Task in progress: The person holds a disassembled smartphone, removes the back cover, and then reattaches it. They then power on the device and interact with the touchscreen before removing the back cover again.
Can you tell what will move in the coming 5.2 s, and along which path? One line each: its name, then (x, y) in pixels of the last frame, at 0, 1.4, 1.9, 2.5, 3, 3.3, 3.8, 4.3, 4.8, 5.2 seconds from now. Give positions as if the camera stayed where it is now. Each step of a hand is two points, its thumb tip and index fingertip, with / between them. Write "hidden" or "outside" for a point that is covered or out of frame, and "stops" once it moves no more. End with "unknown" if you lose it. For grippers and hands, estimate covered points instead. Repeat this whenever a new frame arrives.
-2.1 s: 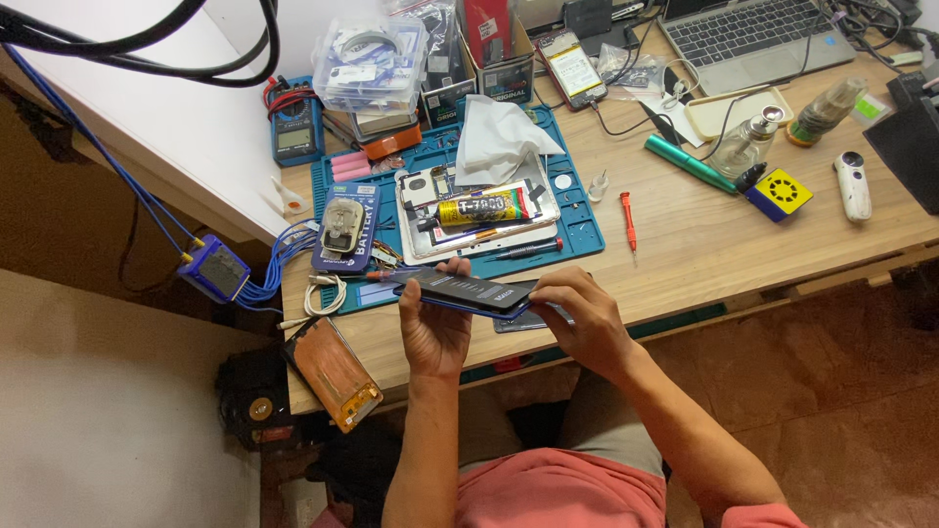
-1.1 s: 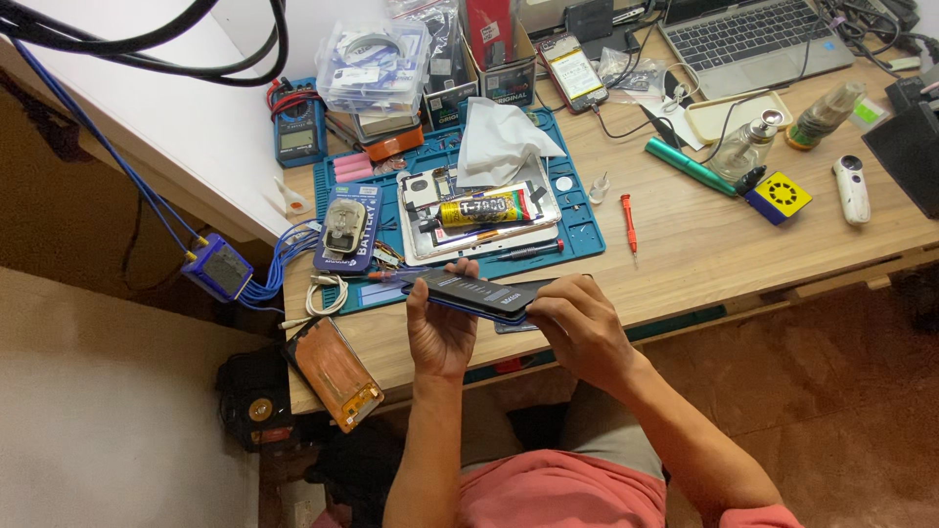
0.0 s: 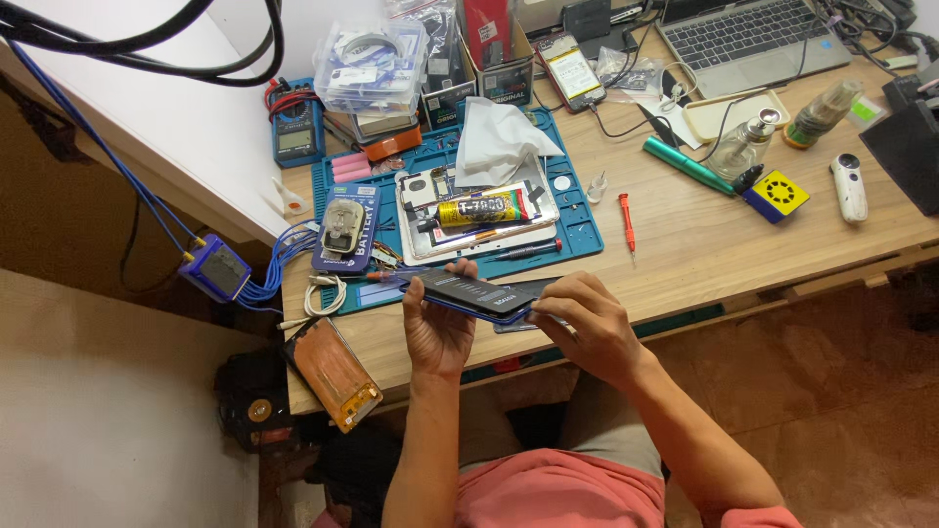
left hand: (418, 285)/(451, 271) (417, 286)/(451, 273) (417, 290)/(445, 276) (448, 294)/(424, 278) (460, 293)/(430, 276) (470, 295)/(436, 276) (478, 294)/(445, 275) (457, 294)/(430, 277) (463, 295)/(434, 275) (447, 290)/(428, 274)
right hand: (531, 318)/(532, 316) (534, 311)/(533, 309) (531, 320)/(537, 302) (505, 303)/(504, 308) (494, 311)/(495, 306) (493, 305)/(494, 312) (487, 307)/(486, 313) (506, 303)/(505, 309) (492, 308)/(494, 313) (510, 305)/(509, 308)

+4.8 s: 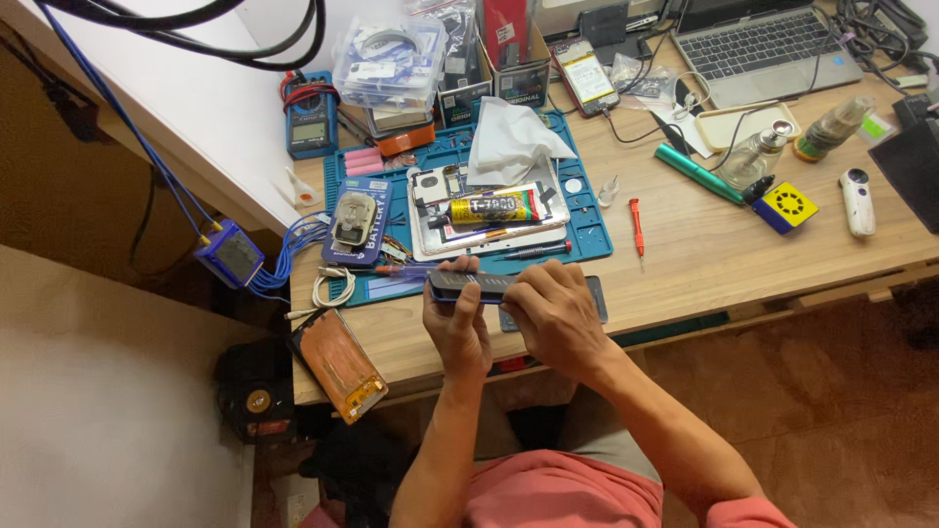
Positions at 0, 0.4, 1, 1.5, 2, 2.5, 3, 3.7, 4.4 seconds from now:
blue smartphone with printed black screen: (493, 286) (485, 283) (481, 279) (489, 280) (479, 277) (506, 315) (496, 321) (482, 336) (473, 348)
left hand: (477, 291)/(447, 271) (460, 286)/(441, 269) (455, 281)/(437, 266) (467, 284)/(443, 266) (446, 279)/(436, 262) (490, 320)/(480, 271) (468, 356)/(478, 276) (447, 362)/(482, 290) (420, 361)/(468, 289)
right hand: (506, 305)/(508, 309) (524, 303)/(523, 306) (535, 300)/(536, 298) (519, 299)/(522, 301) (541, 297)/(544, 295) (522, 348)/(526, 255) (505, 372)/(518, 269) (486, 387)/(516, 314) (555, 339)/(488, 353)

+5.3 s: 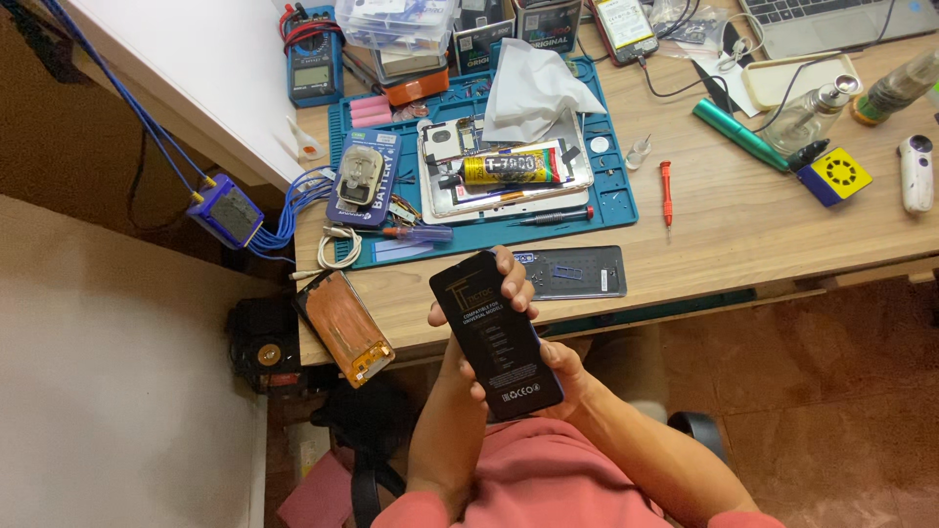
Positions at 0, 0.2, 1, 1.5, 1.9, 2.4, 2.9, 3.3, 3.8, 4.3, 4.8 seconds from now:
blue smartphone with printed black screen: (496, 334) (497, 336) (545, 292) (535, 288) (529, 281) (527, 280) (526, 278) (528, 281) (520, 275) (510, 267) (521, 273)
left hand: (435, 331)/(501, 273) (437, 332)/(504, 273) (544, 302)/(529, 262) (537, 283)/(518, 263) (532, 274)/(508, 267) (542, 275)/(507, 268) (535, 270)/(505, 267) (535, 272)/(502, 268) (533, 267)/(494, 264) (517, 256)/(480, 258) (533, 262)/(490, 260)
right hand: (535, 364)/(498, 353) (539, 368)/(496, 351) (561, 329)/(527, 281) (549, 311)/(524, 287) (550, 293)/(540, 292) (557, 287)/(559, 289) (549, 283)/(555, 282) (549, 285)/(555, 286) (556, 288)/(567, 292) (574, 292)/(579, 292) (554, 285)/(560, 280)

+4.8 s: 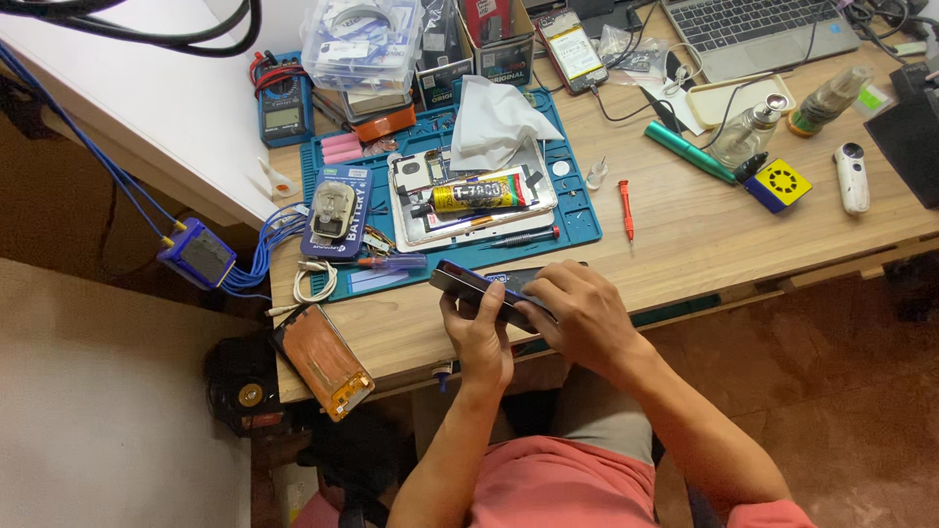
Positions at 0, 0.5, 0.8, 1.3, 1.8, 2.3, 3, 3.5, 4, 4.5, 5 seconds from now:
blue smartphone with printed black screen: (491, 298) (497, 303) (497, 302) (500, 303) (507, 310) (478, 275) (496, 259) (510, 193) (535, 168) (537, 174) (539, 182)
left hand: (502, 286)/(463, 287) (509, 294)/(472, 291) (512, 295)/(475, 292) (513, 299)/(487, 292) (517, 305)/(485, 290) (470, 263)/(478, 266) (472, 238)/(483, 248) (495, 173)/(510, 184) (517, 146)/(536, 159) (517, 151)/(531, 163) (524, 157)/(536, 159)
right hand: (523, 307)/(528, 302) (524, 306)/(526, 307) (509, 295)/(513, 294) (498, 290)/(501, 287) (522, 284)/(510, 284) (521, 328)/(518, 293) (521, 308)/(526, 284) (511, 258)/(531, 218) (537, 226)/(559, 187) (546, 220)/(562, 197) (546, 233)/(562, 209)

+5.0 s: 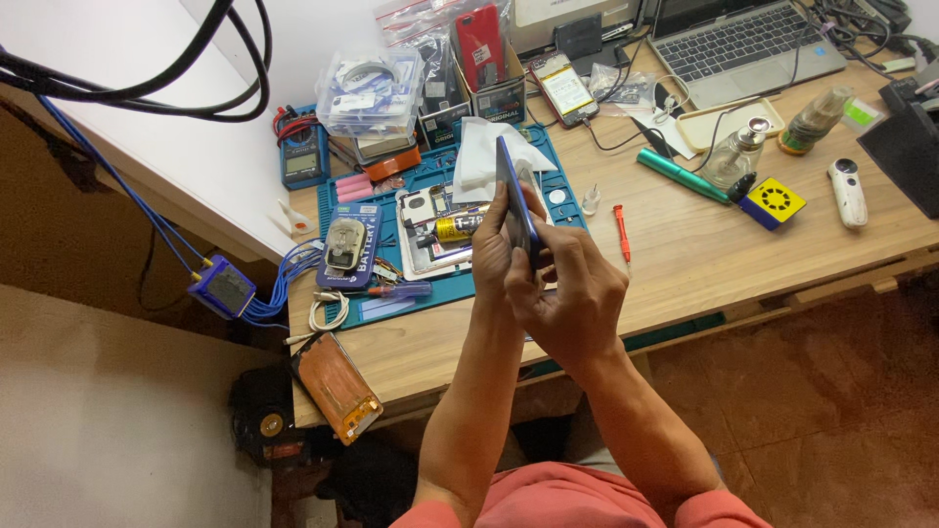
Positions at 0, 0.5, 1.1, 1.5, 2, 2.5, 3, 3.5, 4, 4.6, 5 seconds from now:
blue smartphone with printed black screen: (518, 210) (512, 246) (502, 266) (506, 318) (494, 243) (518, 227) (537, 305) (499, 328) (481, 330) (464, 325) (465, 324)
left hand: (508, 188)/(520, 189) (510, 244)/(505, 204) (501, 277)/(507, 214) (529, 335)/(537, 235) (472, 245)/(475, 206) (485, 221)/(485, 206) (510, 352)/(511, 320) (499, 346)/(501, 316) (430, 332)/(480, 319) (436, 328)/(472, 316) (439, 326)/(476, 312)
right hand: (521, 255)/(533, 232) (516, 293)/(532, 281) (493, 319)/(517, 300) (528, 315)/(526, 302) (496, 273)/(515, 271) (530, 247)/(549, 244) (542, 288)/(541, 279) (497, 295)/(493, 248) (504, 319)/(496, 265) (492, 402)/(486, 328) (474, 404)/(474, 345)

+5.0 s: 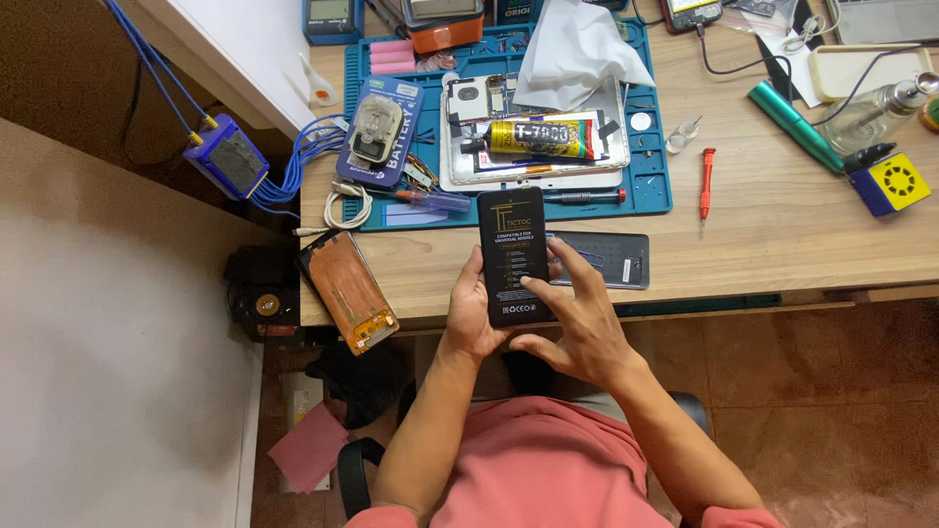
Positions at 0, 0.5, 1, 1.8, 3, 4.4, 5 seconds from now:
blue smartphone with printed black screen: (515, 257) (516, 259) (514, 259) (508, 260) (515, 270) (476, 239) (506, 186)
left hand: (482, 252)/(527, 244) (484, 253)/(529, 248) (481, 257)/(528, 250) (473, 255)/(515, 246) (480, 263)/(532, 256) (445, 242)/(489, 225) (473, 186)/(521, 172)
right hand: (510, 347)/(523, 284) (505, 347)/(519, 285) (502, 345)/(511, 295) (518, 336)/(536, 285) (513, 292)/(535, 211) (528, 331)/(526, 318) (533, 322)/(531, 314)

